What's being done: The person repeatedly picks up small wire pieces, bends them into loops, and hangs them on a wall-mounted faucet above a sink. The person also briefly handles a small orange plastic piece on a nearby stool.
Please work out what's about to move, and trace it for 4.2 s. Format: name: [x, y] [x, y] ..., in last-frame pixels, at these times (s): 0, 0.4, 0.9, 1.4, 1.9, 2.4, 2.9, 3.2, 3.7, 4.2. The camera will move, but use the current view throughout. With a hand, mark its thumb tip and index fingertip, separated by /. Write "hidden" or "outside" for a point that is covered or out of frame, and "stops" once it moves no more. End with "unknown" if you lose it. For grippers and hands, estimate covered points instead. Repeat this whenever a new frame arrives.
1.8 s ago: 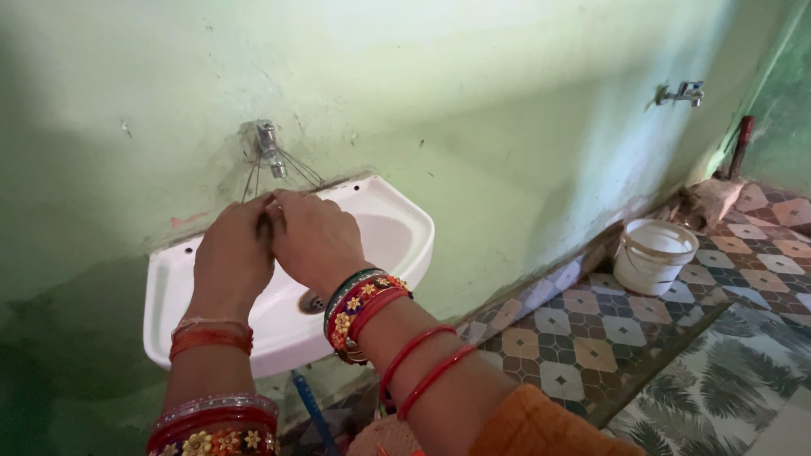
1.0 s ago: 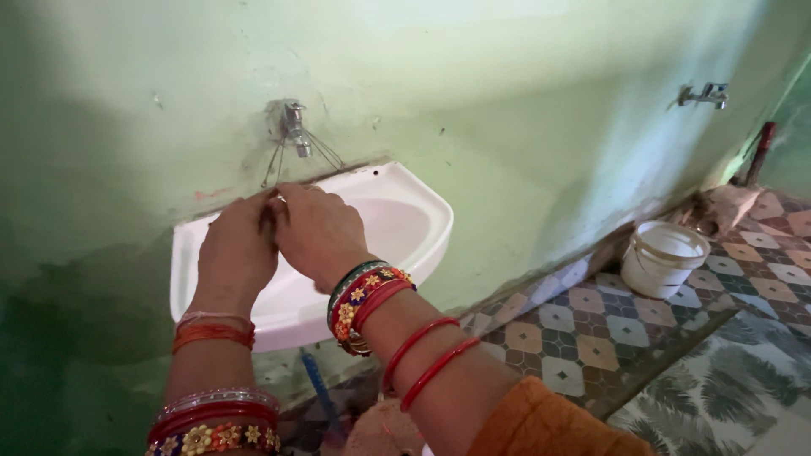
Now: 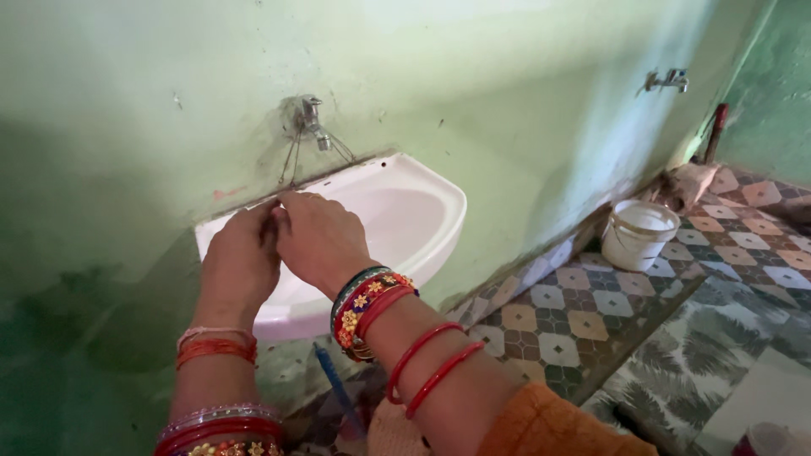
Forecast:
left hand: [274, 220]/[275, 202] [266, 225]/[270, 205] [263, 230]/[270, 213] [262, 232]/[269, 213] [266, 234]/[271, 215] [269, 235]/[273, 215] [275, 238]/[278, 216] [283, 237]/[287, 213] [297, 230]/[306, 204] [301, 222]/[310, 195]
right hand: [280, 212]/[286, 215] [277, 227]/[282, 223] [271, 228]/[278, 224] [270, 231]/[276, 225] [272, 231]/[280, 227] [274, 229]/[283, 230] [278, 233]/[286, 232] [290, 230]/[300, 233] [308, 226]/[312, 213] [313, 220]/[318, 200]

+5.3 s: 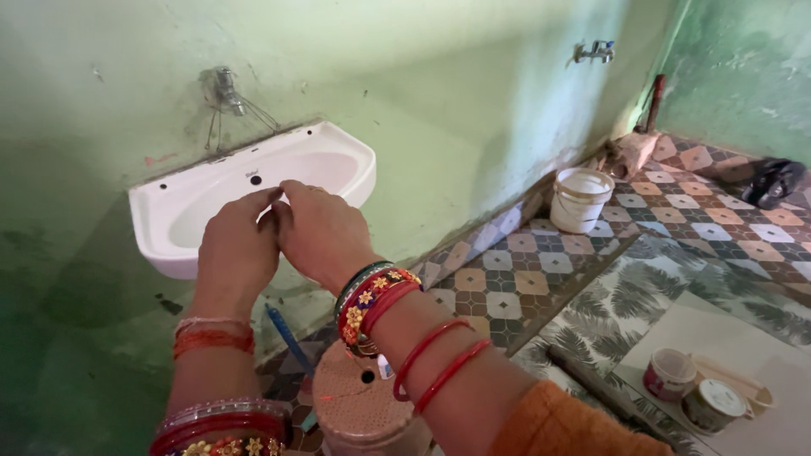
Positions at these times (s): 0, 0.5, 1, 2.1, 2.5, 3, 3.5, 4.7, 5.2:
left hand: [271, 215]/[277, 191] [270, 211]/[275, 187] [262, 218]/[272, 195] [250, 235]/[254, 218] [249, 235]/[251, 220] [255, 231]/[257, 220] [260, 239]/[264, 227] [292, 243]/[297, 242] [271, 192]/[273, 188]
right hand: [280, 208]/[287, 198] [279, 205]/[286, 196] [274, 211]/[281, 204] [255, 230]/[263, 225] [251, 230]/[261, 230] [261, 229]/[266, 230] [266, 237]/[273, 239] [304, 245]/[304, 235] [293, 218]/[288, 190]

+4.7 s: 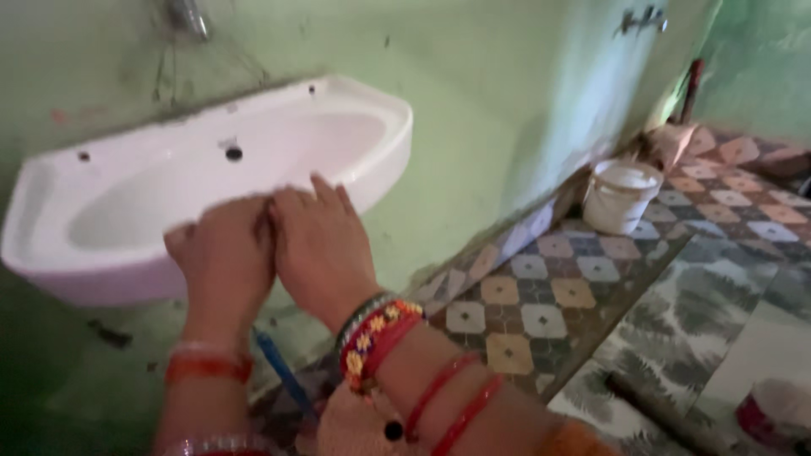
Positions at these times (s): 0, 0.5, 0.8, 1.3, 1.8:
left hand: [262, 217]/[270, 216] [227, 133]/[230, 130] unknown
right hand: [278, 219]/[280, 204] [260, 174]/[252, 128] [264, 156]/[265, 147] [300, 322]/[291, 306] [327, 409]/[322, 391]

